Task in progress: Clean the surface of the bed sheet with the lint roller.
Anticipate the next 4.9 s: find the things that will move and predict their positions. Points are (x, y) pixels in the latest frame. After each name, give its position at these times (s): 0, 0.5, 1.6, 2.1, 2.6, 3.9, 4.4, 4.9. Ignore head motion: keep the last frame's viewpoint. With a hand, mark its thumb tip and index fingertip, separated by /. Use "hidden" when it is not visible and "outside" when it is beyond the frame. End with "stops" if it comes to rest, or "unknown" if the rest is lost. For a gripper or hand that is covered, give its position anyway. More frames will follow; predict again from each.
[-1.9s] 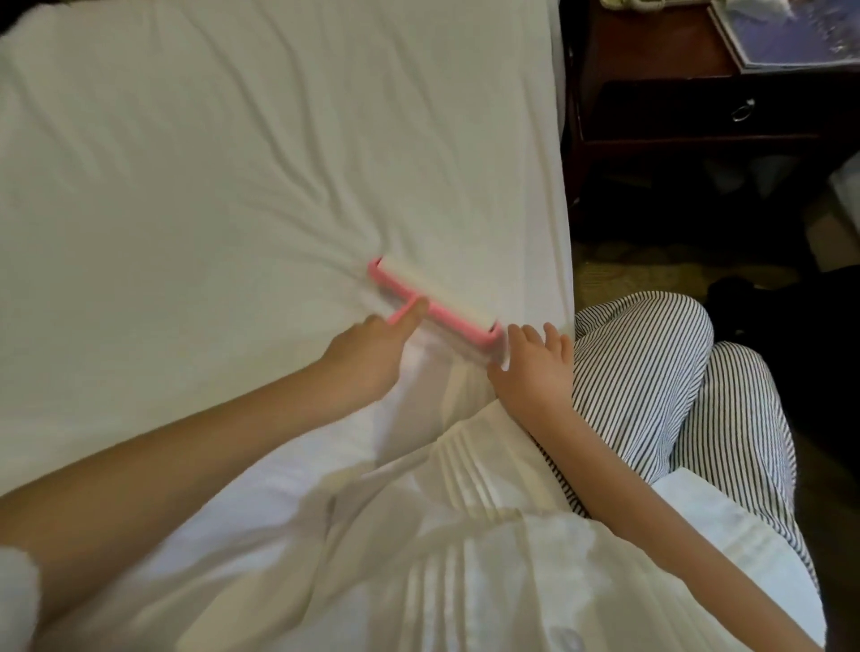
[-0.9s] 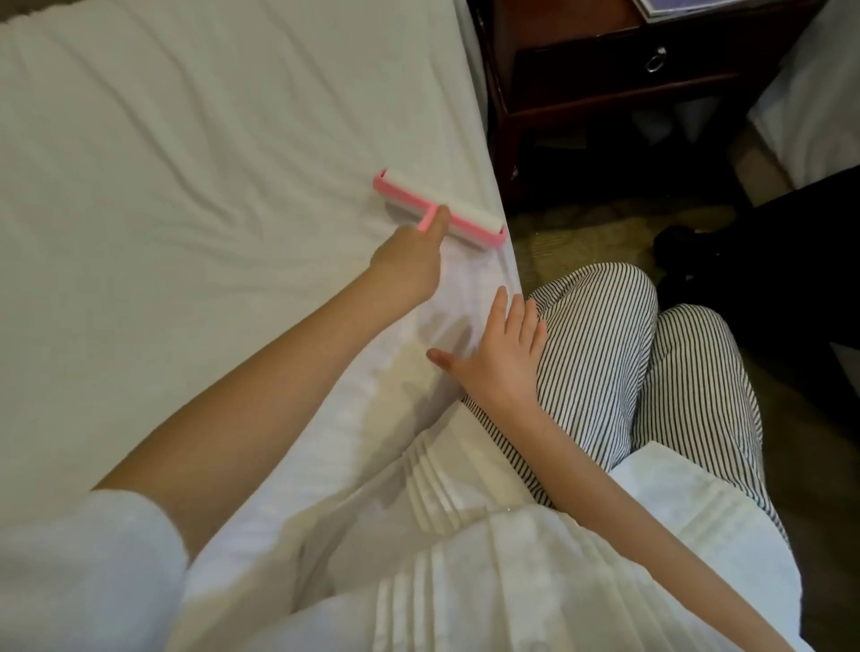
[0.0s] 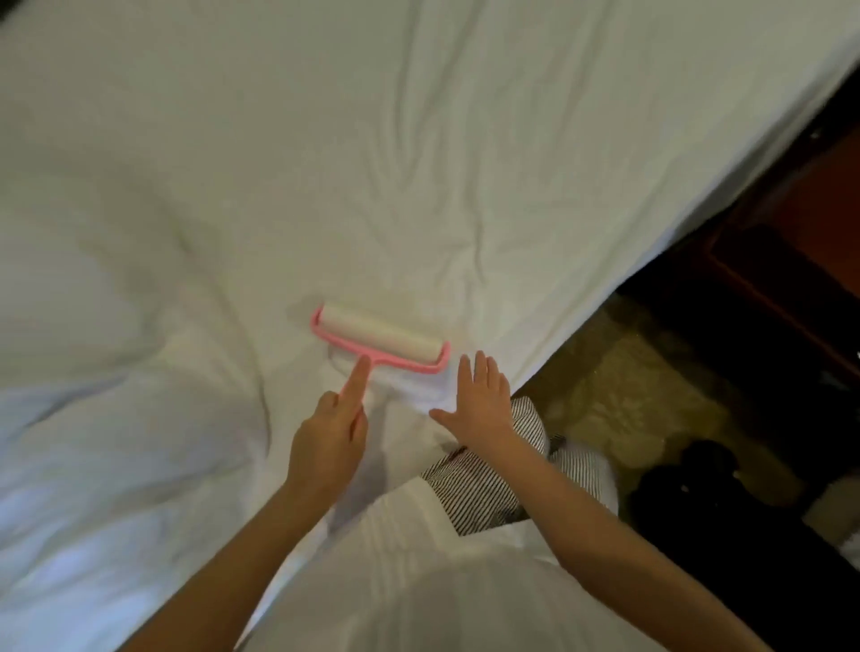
pink lint roller: (378, 347) (309, 383) (315, 411) (315, 393) (313, 337) (301, 256) (355, 315) (329, 266)
left hand: (359, 404)/(362, 355) (306, 434)/(294, 387) (324, 469)/(309, 417) (321, 450)/(311, 399) (328, 389)/(309, 342) (326, 296)/(296, 263) (389, 363)/(355, 323) (363, 315)/(330, 277)
right hand: (429, 402)/(466, 347) (396, 407)/(393, 342) (419, 417)/(405, 346) (392, 351)/(383, 284) (414, 306)/(414, 262) (405, 250)/(379, 214) (426, 265)/(396, 227) (460, 284)/(427, 252)

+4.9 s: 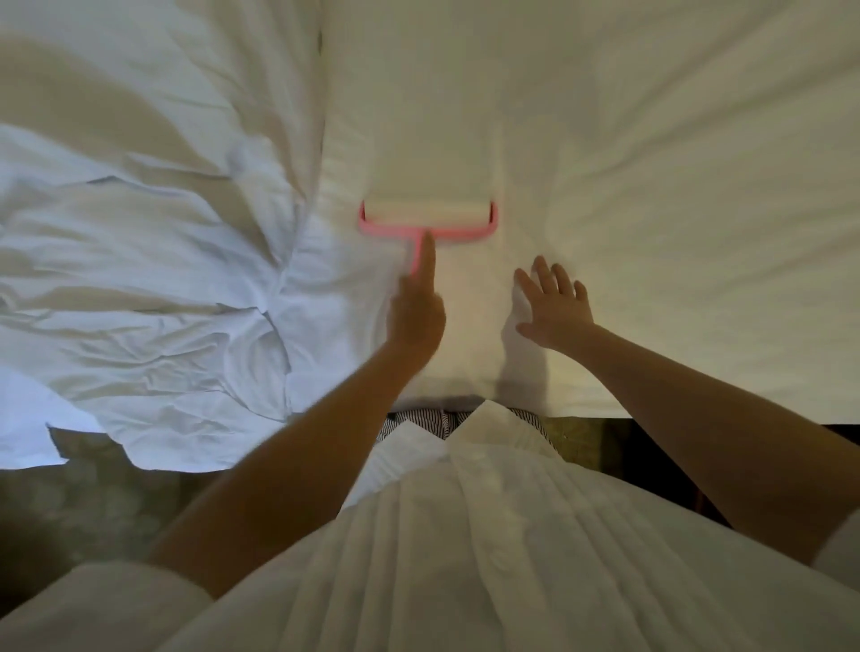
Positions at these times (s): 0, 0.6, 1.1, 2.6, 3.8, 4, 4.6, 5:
pink lint roller: (427, 223) (431, 276) (439, 242) (547, 277) (557, 176) (542, 132) outside outside
left hand: (421, 295)/(421, 234) (423, 342)/(426, 284) (432, 307)/(437, 246) (526, 341)/(538, 279) (552, 229)/(543, 160) (531, 197)/(528, 126) (529, 69)/outside (532, 78)/outside
right hand: (518, 321)/(520, 265) (515, 354)/(520, 306) (517, 377)/(522, 327) (652, 305)/(680, 251) (677, 258)/(701, 198) (641, 228)/(661, 166) (578, 153)/(645, 32) (577, 154)/(645, 35)

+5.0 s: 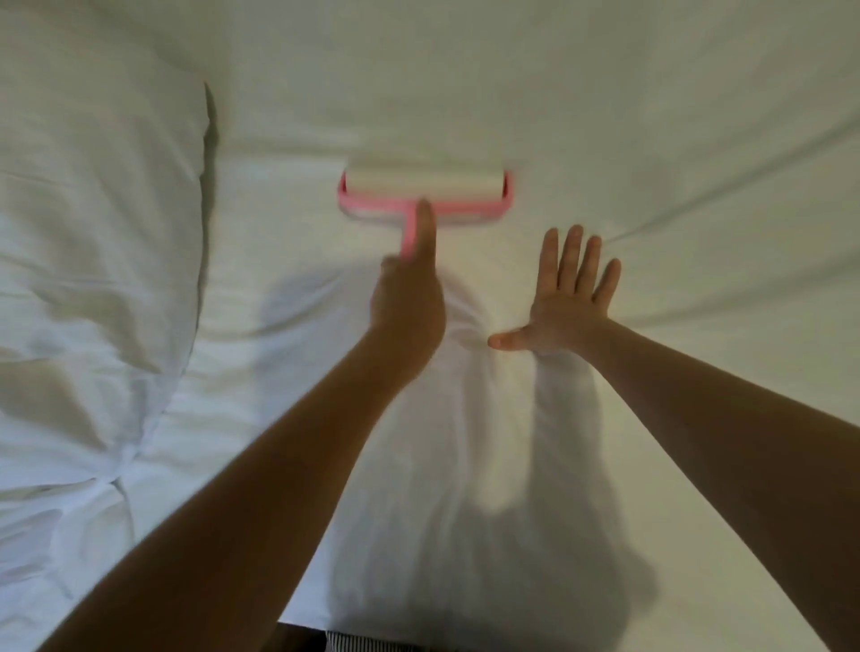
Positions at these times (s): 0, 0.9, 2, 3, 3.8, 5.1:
pink lint roller: (423, 199) (524, 383) (546, 469) hidden hidden outside
left hand: (415, 273)/(413, 196) (485, 457)/(488, 371) (526, 556)/(525, 464) unknown
right hand: (483, 342)/(555, 229) (572, 450)/(666, 337) (632, 549)/(704, 448) unknown

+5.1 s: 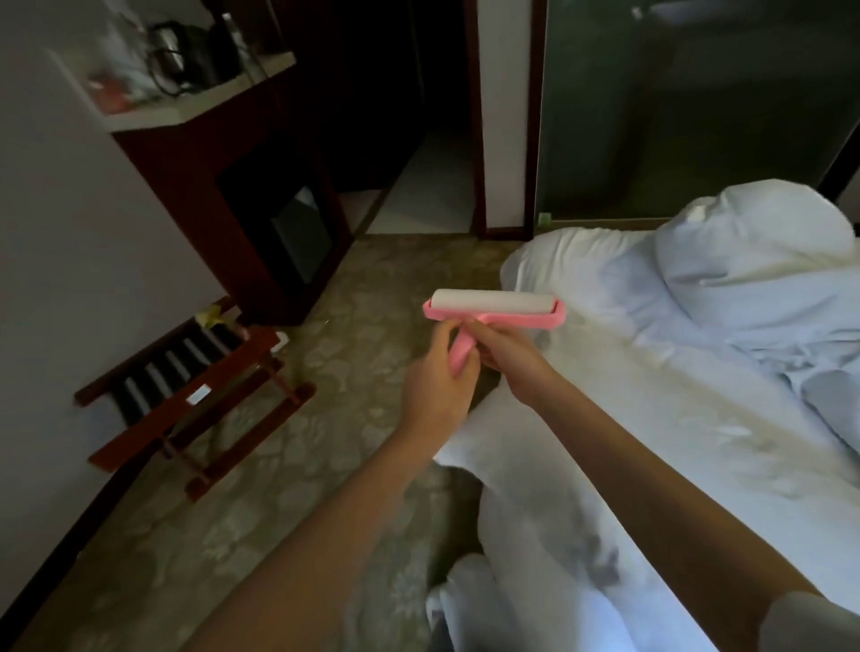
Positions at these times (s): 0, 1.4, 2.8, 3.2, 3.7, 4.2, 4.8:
pink lint roller: (489, 315) (533, 48) outside outside outside outside outside
left hand: (477, 343)/(467, 316) (523, 53)/(526, 44) outside outside outside outside outside
right hand: (463, 319)/(462, 319) (528, 50)/(523, 53) outside outside outside outside outside

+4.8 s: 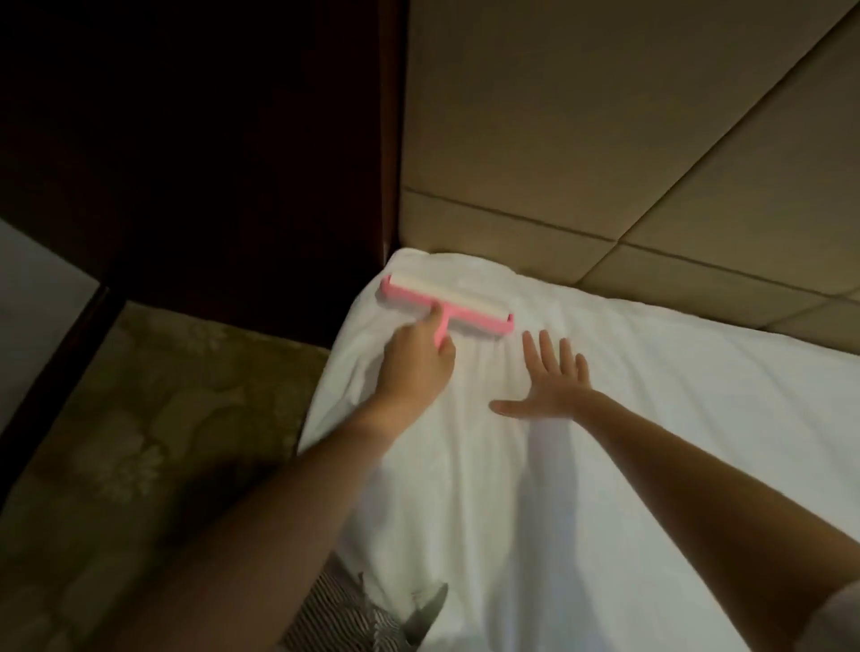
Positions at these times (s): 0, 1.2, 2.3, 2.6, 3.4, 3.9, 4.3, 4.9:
pink lint roller: (447, 305) (456, 345) (436, 469) (452, 442) (465, 460) (481, 429) (519, 307) (548, 304)
left hand: (438, 330)/(442, 293) (436, 363)/(447, 343) (405, 535)/(422, 449) (460, 491)/(441, 426) (457, 514)/(462, 437) (461, 481)/(473, 403) (508, 349)/(508, 300) (538, 342)/(544, 294)
right hand: (486, 401)/(528, 329) (497, 471)/(530, 380) (476, 523)/(525, 419) (514, 472)/(567, 387) (520, 465)/(568, 385) (533, 442)/(569, 382) (591, 408)/(613, 372) (595, 408)/(611, 372)

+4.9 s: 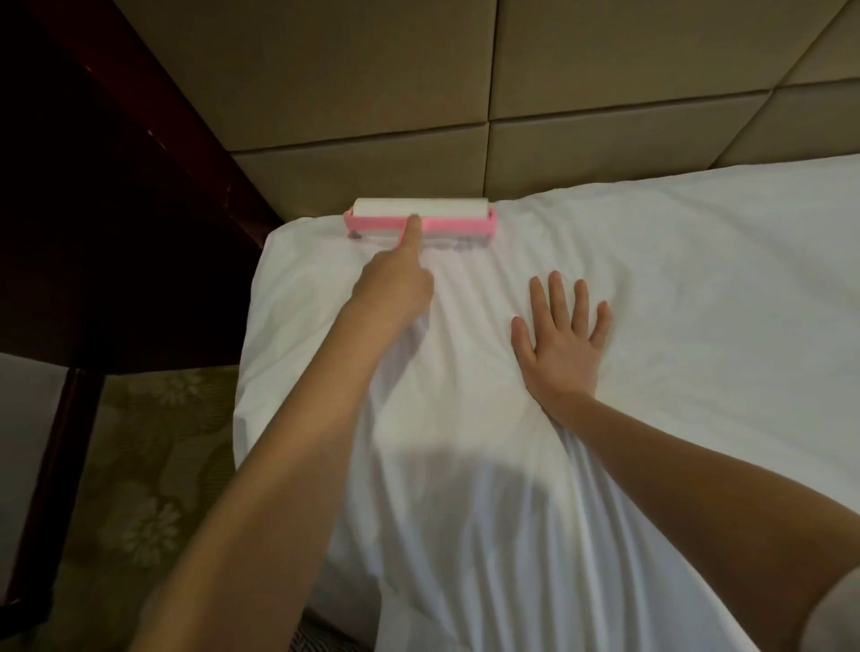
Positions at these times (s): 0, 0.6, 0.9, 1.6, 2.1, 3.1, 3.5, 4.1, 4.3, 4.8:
pink lint roller: (419, 220) (428, 207) (400, 311) (522, 303) (536, 309) (548, 320) (576, 239) (577, 248) (552, 347) (548, 354)
left hand: (420, 267)/(416, 213) (430, 241)/(430, 192) (389, 370)/(399, 293) (508, 360)/(523, 289) (523, 368)/(538, 295) (537, 367)/(547, 295) (558, 285)/(572, 224) (561, 293)/(572, 230) (534, 421)/(551, 335) (524, 427)/(538, 341)
right hand: (520, 320)/(537, 276) (522, 321)/(537, 285) (518, 322)/(537, 286) (642, 343)/(652, 305) (635, 340)/(648, 302) (638, 342)/(649, 301) (640, 344)/(649, 299) (639, 343)/(649, 301) (635, 338)/(642, 307) (639, 341)/(646, 300)

